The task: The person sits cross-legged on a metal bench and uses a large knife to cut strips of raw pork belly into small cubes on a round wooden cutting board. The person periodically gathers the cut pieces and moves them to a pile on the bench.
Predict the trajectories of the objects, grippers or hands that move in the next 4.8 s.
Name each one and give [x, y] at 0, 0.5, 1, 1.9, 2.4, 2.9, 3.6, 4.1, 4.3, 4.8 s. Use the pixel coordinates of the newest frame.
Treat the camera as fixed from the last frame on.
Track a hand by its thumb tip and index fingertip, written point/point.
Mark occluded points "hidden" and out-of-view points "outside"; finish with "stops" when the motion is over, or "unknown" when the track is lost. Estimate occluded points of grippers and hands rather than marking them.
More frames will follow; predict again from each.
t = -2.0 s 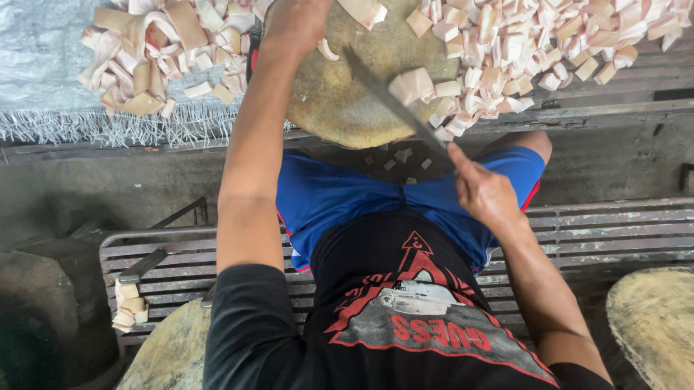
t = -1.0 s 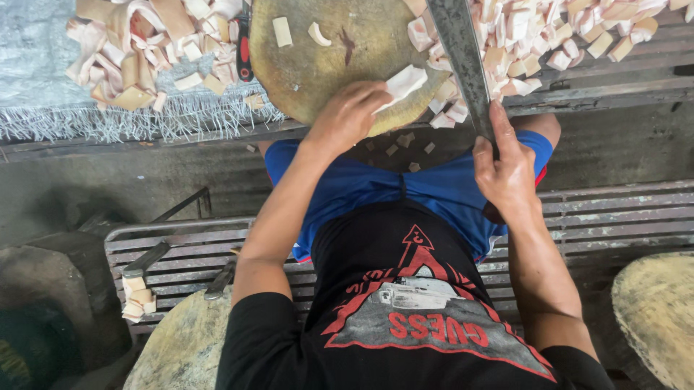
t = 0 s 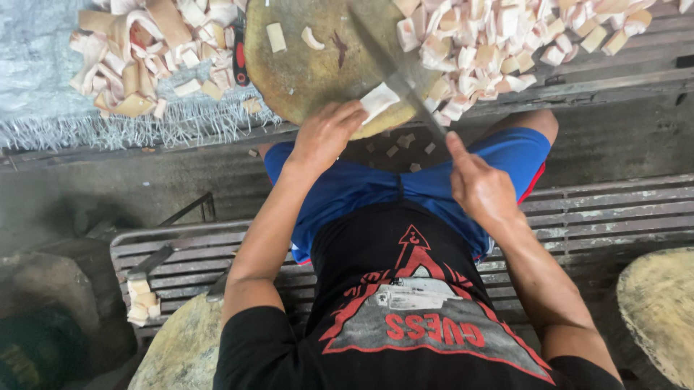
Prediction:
large knife with wooden handle: [403, 87] [398, 87] [389, 89] [461, 4] [346, 21] [342, 1] stops
heap of pork cubes: [499, 43] [499, 43] [499, 43] [499, 43] [499, 43] outside outside outside [544, 2] [544, 2]
left hand: [356, 125]/[363, 111] [359, 118]/[368, 106] [361, 120]/[364, 111] [373, 78]/[370, 46] [395, 77]/[384, 29] [451, 48]/outside outside outside outside outside
right hand: [456, 167]/[453, 132] [452, 169]/[447, 135] [448, 174]/[442, 139] [463, 30]/outside [389, 54]/[387, 24] [432, 64]/[483, 25] outside unknown

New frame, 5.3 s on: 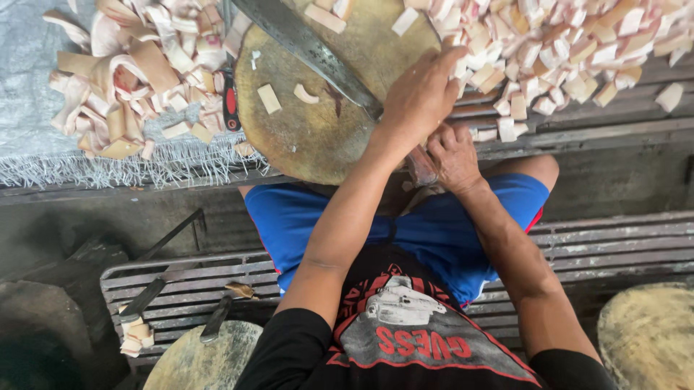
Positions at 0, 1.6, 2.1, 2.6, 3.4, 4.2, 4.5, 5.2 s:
large knife with wooden handle: [330, 65] [330, 65] [330, 65] [330, 65] [330, 65] [363, 49] [385, 65] [489, 107]
bunch of pork strips: [111, 95] [156, 95] [168, 91] [144, 90] [143, 50] [293, 53] [283, 63] [313, 82]
left hand: [456, 79]/[463, 46] [123, 101]/[80, 73] [131, 148]/[102, 129] [80, 108]/[83, 102] [52, 51]/[62, 44] [290, 107]/[265, 62] [285, 101]/[264, 79] [389, 126]/[393, 96]
right hand: [418, 152]/[428, 137] [155, 56]/[137, 47] [137, 67]/[142, 46] unknown

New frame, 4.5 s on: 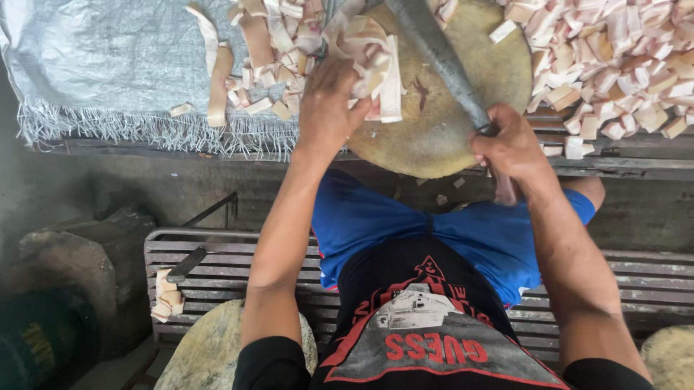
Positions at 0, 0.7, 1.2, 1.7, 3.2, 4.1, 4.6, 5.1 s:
large knife with wooden handle: [455, 78] [554, 131] [519, 132] [522, 136] [519, 134] [503, 138] [493, 140] [490, 153]
bunch of pork strips: [367, 60] [399, 79] [399, 79] [394, 87] [379, 81] stops
long pale pork strip: hidden [483, 113] [457, 129] [451, 128] [496, 137] [476, 156] [468, 164] [479, 163]
left hand: [369, 94]/[358, 69] [456, 135]/[468, 105] [429, 131]/[446, 110] [405, 59]/[400, 49] [466, 143]/[467, 140] [475, 137]/[474, 139] [476, 133]/[478, 132] [467, 187]/[466, 152]
right hand: [474, 141]/[484, 130] [542, 198]/[552, 181] [526, 197]/[549, 163] [530, 204]/[553, 167] [558, 227]/[574, 195] [546, 232]/[560, 199] [537, 232]/[546, 197] [545, 245]/[554, 215]

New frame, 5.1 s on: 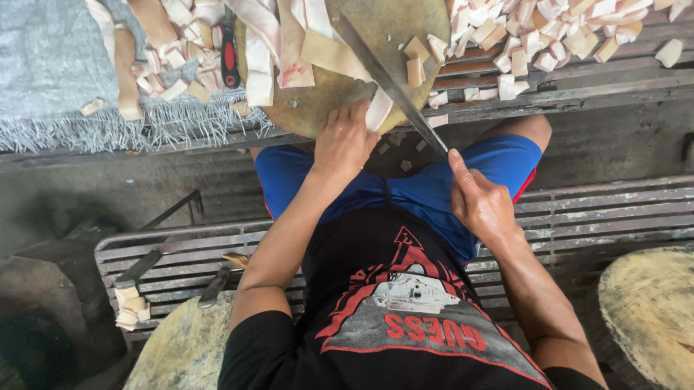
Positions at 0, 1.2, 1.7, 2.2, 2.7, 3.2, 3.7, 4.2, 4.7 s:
large knife with wooden handle: [402, 100] [432, 94] [398, 107] [380, 153] [468, 69] [473, 63] [411, 96] [399, 102] [392, 106]
long pale pork strip: [378, 110] [361, 120] [359, 127] hidden hidden hidden hidden hidden hidden
tan-skinned pork strip: [334, 55] [334, 55] [334, 55] [334, 55] [376, 36] [395, 91] [376, 102] [376, 105] [371, 114]
left hand: [378, 139]/[366, 101] [360, 145]/[349, 123] [362, 146]/[347, 126] [245, 69]/[241, 31] [360, 42]/[365, 30] [387, 96]/[393, 92] [362, 117]/[355, 113] [355, 115]/[351, 108] [357, 117]/[357, 111]
right hand: [460, 185]/[457, 151] [462, 185]/[474, 159] [445, 196]/[444, 167] [456, 217]/[441, 186] [515, 152]/[511, 117] [497, 145]/[506, 108] [471, 180]/[470, 144] [459, 184]/[456, 149] [451, 190]/[445, 157]

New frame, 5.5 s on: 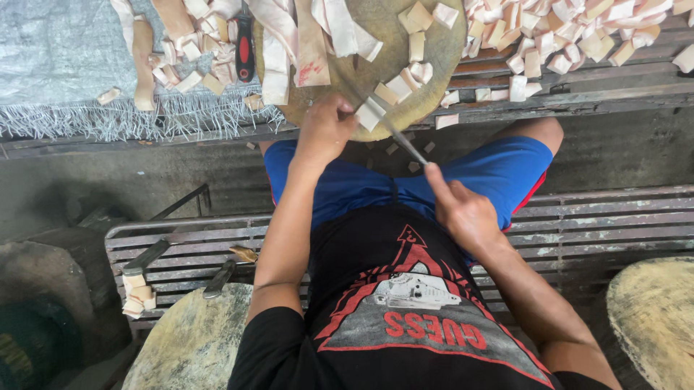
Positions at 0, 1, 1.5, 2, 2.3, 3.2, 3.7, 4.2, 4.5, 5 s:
large knife with wooden handle: [386, 121] [498, 42] [500, 63] [477, 79] [520, 78] [482, 76] [471, 77] [441, 81] [439, 80] [430, 92]
white pork strip: [340, 26] [358, 12] [366, 5] [403, 94] [409, 86] [389, 100] [389, 100] [386, 100] [381, 107] [388, 100]
right hand: [446, 195]/[439, 162] [509, 106]/[524, 68] [495, 136]/[518, 97] [483, 160]/[502, 121] [507, 166]/[533, 135] [487, 168]/[505, 138] [476, 171]/[489, 140] [463, 173]/[470, 140] [471, 176]/[481, 145] [464, 185]/[468, 151]

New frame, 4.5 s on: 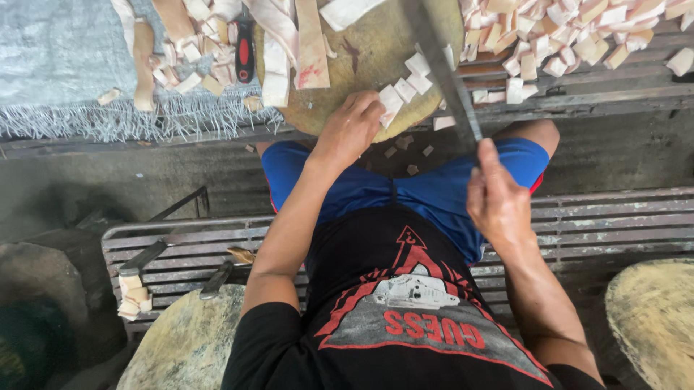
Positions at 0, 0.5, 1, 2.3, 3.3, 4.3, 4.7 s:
large knife with wooden handle: [447, 78] [437, 90] [511, 36] [417, 79] [431, 79] [466, 51] [500, 55]
white pork strip: [349, 11] [349, 11] outside [400, 94] [389, 102] hidden hidden
tan pork strip with red mark: [311, 46] [311, 46] [311, 46] [311, 46] [311, 46] [304, 19] [326, 12]
left hand: [376, 120]/[378, 111] [317, 83]/[319, 66] [368, 23]/outside [371, 127]/[378, 111] [371, 118]/[377, 108] [325, 67]/[324, 50] [322, 28]/[312, 9]
right hand: [476, 173]/[487, 142] [469, 183]/[474, 149] [519, 115]/[531, 77] [470, 166]/[471, 132] [473, 176]/[479, 143] [493, 135]/[500, 99] [509, 125]/[523, 90]

